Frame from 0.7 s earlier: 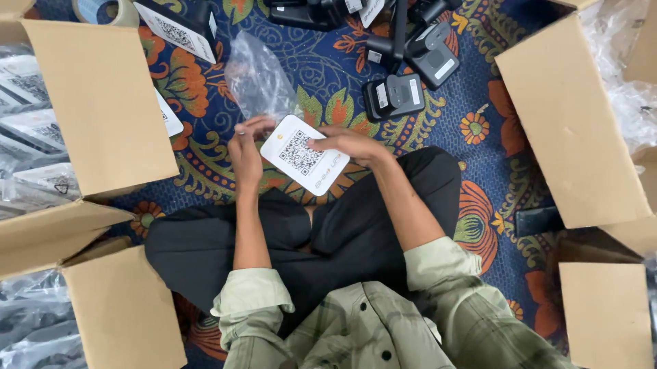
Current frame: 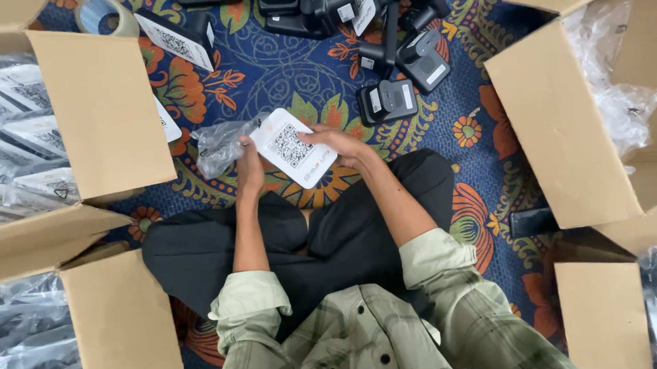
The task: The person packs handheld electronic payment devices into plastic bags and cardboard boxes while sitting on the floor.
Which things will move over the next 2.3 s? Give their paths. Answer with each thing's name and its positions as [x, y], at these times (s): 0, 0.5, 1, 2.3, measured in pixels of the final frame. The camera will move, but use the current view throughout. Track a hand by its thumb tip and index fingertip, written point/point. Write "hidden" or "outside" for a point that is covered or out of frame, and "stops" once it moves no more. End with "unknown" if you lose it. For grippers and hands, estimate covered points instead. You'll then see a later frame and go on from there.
payment device with white QR code face: [293, 148] [291, 150] [282, 154] [276, 136]
clear plastic bag: [224, 145] [237, 135] [241, 155] [267, 114]
left hand: [244, 139]/[264, 141] [247, 149]/[273, 148] [270, 152]/[271, 148] [249, 143]/[260, 155]
right hand: [300, 133]/[294, 133] [293, 145]/[291, 154] [289, 127]/[294, 108] [290, 132]/[295, 128]

